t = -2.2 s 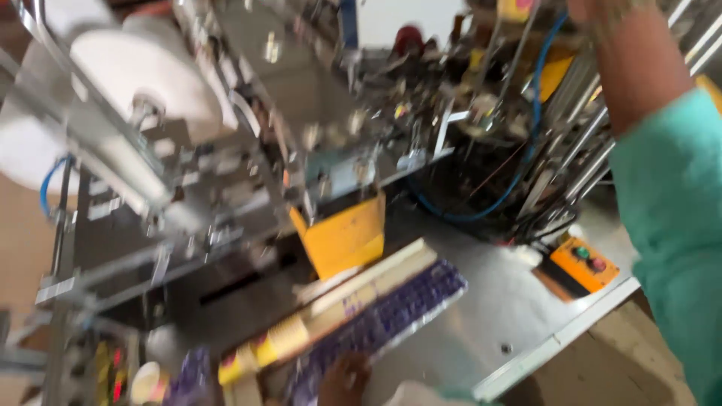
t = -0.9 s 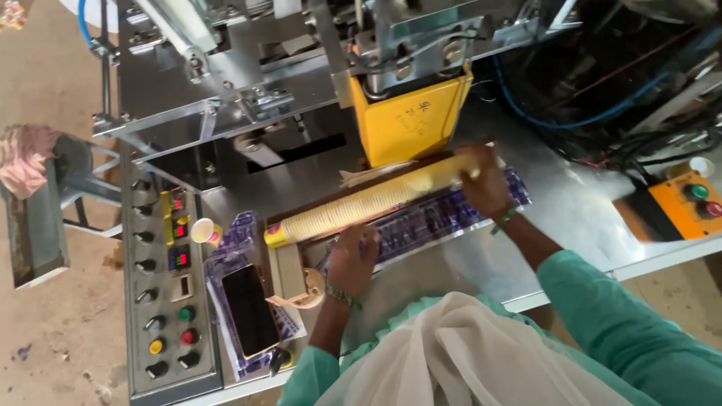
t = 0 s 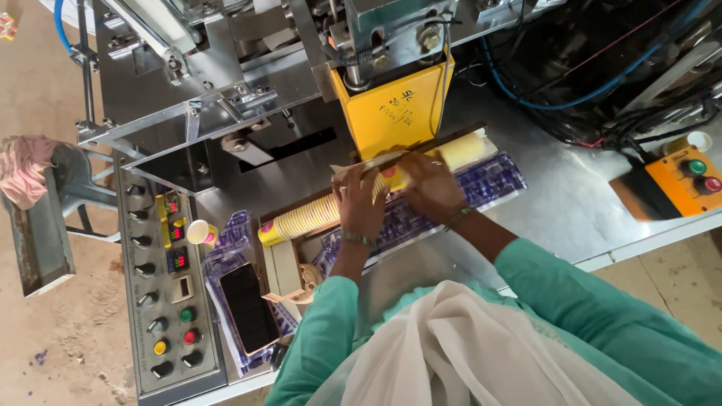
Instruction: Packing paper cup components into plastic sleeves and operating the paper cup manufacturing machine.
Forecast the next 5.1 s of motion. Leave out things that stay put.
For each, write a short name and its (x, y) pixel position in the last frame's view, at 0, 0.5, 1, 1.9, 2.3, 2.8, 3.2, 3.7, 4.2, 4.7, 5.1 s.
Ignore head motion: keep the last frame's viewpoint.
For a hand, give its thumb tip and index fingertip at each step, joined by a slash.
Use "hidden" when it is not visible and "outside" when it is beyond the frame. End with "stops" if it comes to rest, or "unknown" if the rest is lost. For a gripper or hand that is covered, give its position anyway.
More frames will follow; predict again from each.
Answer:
purple-printed plastic sleeve: (423, 217) (417, 219) (414, 225) (374, 231) (374, 252) (409, 274) (408, 290) (406, 279) (393, 277) (398, 300) (403, 276)
left hand: (387, 189)/(380, 172) (389, 244)/(384, 242) (391, 229)/(385, 223) (324, 256)/(329, 248) (377, 259)/(374, 260) (404, 267)/(400, 275) (395, 265)/(397, 262) (412, 258)/(395, 264) (390, 235)/(395, 242) (401, 254)/(400, 233) (401, 260)/(383, 213)
right hand: (405, 194)/(396, 163) (452, 220)/(454, 204) (425, 232)/(418, 211) (446, 235)/(447, 210) (438, 208)/(436, 196) (406, 242)/(403, 236) (405, 256)/(400, 247) (424, 244)/(431, 241) (402, 275)/(410, 274) (399, 254)/(391, 219) (407, 259)/(417, 256)

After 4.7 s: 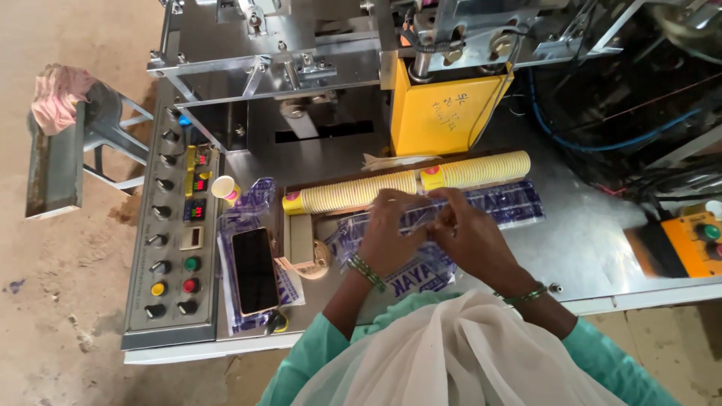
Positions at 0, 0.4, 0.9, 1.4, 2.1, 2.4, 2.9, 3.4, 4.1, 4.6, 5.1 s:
stack of yellow paper cups: (350, 193) (350, 193) (350, 193) (352, 191) (458, 287) (453, 363) (472, 392) (503, 352) outside outside outside
purple-printed plastic sleeve: (423, 271) (432, 250) (434, 243) (401, 266) (386, 222) (395, 205) (428, 325) (523, 326) (494, 335) (679, 325) (466, 333)
left hand: (429, 233)/(433, 213) (426, 242)/(420, 191) (403, 217)/(401, 221) (320, 212)/(313, 214) (377, 160)/(378, 157) (393, 172)/(393, 172) (506, 405)/(513, 383) outside/(546, 333) (516, 334)/(523, 309) (479, 306)/(486, 293) (493, 327)/(473, 300)
right hand: (431, 230)/(430, 196) (436, 237)/(446, 237) (414, 266)/(425, 271) (405, 201)/(390, 170) (451, 251)/(441, 177) (435, 300)/(424, 223) (513, 377)/(515, 335) (518, 361)/(515, 326) (578, 377)/(551, 352) (506, 320)/(497, 305) (521, 323)/(517, 315)

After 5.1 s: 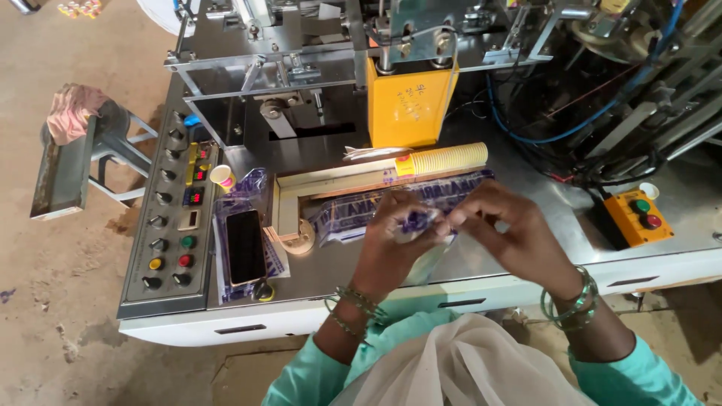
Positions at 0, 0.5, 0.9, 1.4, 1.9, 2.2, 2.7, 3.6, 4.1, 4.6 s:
stack of yellow paper cups: (423, 248) (423, 249) (408, 230) (409, 222) (451, 219) (327, 270) outside hidden hidden hidden
stack of yellow paper cups: (441, 159) (441, 159) (441, 159) (441, 159) (472, 163) (456, 158) (406, 166) (312, 180) stops
purple-printed plastic sleeve: (421, 237) (421, 246) (406, 226) (409, 220) (451, 219) (327, 270) outside hidden hidden hidden
left hand: (441, 229)/(425, 208) (392, 191)/(386, 180) (392, 175)/(384, 158) (408, 179)/(404, 165) (459, 278)/(430, 258) (370, 285)/(352, 292) outside (369, 277)/(371, 270) (346, 267)/(349, 260) (348, 237)/(350, 230)
right hand: (461, 223)/(458, 216) (421, 201)/(418, 193) (408, 166)/(401, 163) (423, 167)/(421, 161) (515, 137)/(519, 133) (436, 184)/(440, 153) unknown

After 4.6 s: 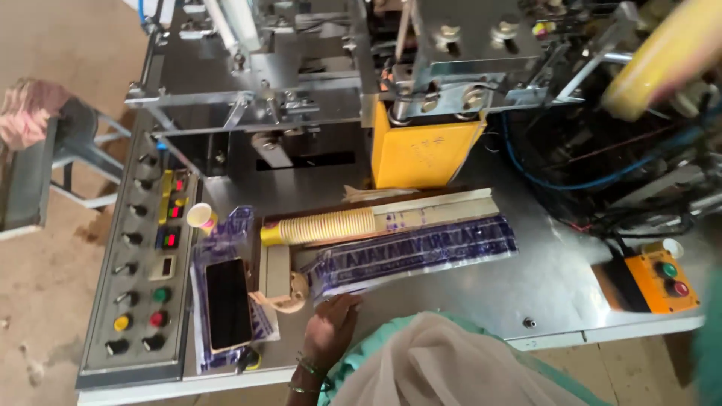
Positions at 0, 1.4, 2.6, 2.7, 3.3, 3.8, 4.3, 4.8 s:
stack of yellow paper cups: (318, 227) (340, 226) (342, 225) (342, 225) (342, 225) (342, 225) (342, 225) (335, 233)
stack of yellow paper cups: (666, 56) (432, 212) (450, 213) stops
purple-printed plastic sleeve: (412, 255) (412, 255) (422, 256) (427, 254) (408, 270) (426, 272) (430, 295) (392, 288)
left hand: (355, 310)/(358, 302) (411, 219)/(404, 204) (340, 293)/(337, 285) (336, 291)/(333, 280) (384, 264)/(372, 279) (376, 257)/(372, 284) (395, 289)/(389, 281) (302, 256)/(298, 256)
right hand: (627, 117)/(680, 58) (425, 228)/(426, 199) (493, 234)/(490, 227) (511, 228)/(507, 220) (405, 300)/(401, 245) (408, 270)/(403, 258) (415, 271)/(412, 265) (390, 244)/(379, 211)

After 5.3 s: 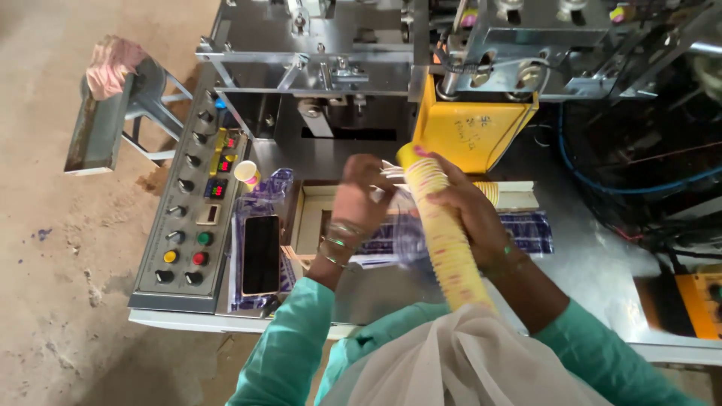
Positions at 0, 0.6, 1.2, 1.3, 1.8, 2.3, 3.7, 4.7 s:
stack of yellow paper cups: (443, 231) (440, 261) (463, 281) (462, 284) (446, 287) (450, 298) (591, 319) (462, 348)
purple-printed plastic sleeve: (408, 231) (382, 180) (450, 197) (451, 191) (432, 252) (415, 263) (584, 315) (462, 348)
left hand: (394, 189)/(388, 186) (371, 171)/(370, 162) (451, 220)/(454, 206) (445, 206)/(448, 194) (464, 362)/(450, 349) (516, 325)/(490, 312) (444, 270)/(446, 268) (430, 284)/(438, 295)
right hand: (434, 197)/(418, 153) (429, 248)/(409, 213) (472, 235)/(448, 216) (465, 240)/(447, 208) (478, 338)/(459, 325) (510, 334)/(506, 270) (458, 317)/(445, 304) (475, 275)/(470, 259)

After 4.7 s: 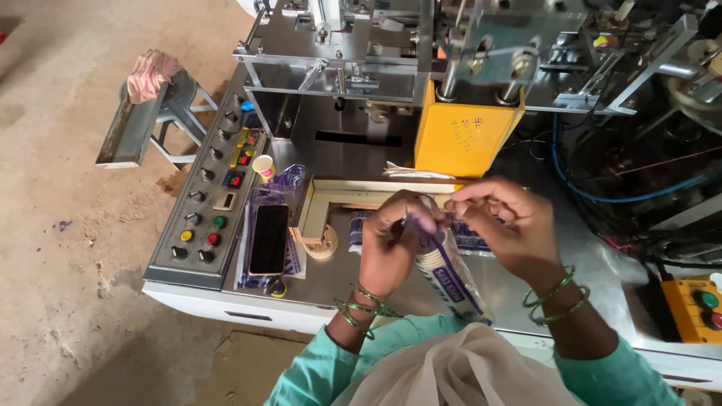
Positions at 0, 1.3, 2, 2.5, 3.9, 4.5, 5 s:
stack of yellow paper cups: (448, 274) (429, 278) (446, 264) (326, 241) (284, 255) (285, 286) (270, 327)
stack of yellow paper cups: (465, 188) (465, 188) (465, 188) (447, 195) (314, 187) stops
stack of yellow paper cups: hidden hidden hidden hidden hidden (362, 190) (347, 179)
purple-printed plastic sleeve: (448, 274) (429, 276) (448, 260) (326, 241) (284, 255) (285, 286) (270, 327)
left hand: (423, 224)/(428, 227) (449, 258)/(439, 261) (447, 284)/(449, 240) (355, 284)/(342, 273) (324, 293)/(310, 288) (326, 315)/(314, 316) (305, 362)/(289, 357)
right hand: (460, 214)/(456, 200) (464, 242)/(458, 230) (501, 187)/(495, 187) (454, 214)/(472, 194) unknown

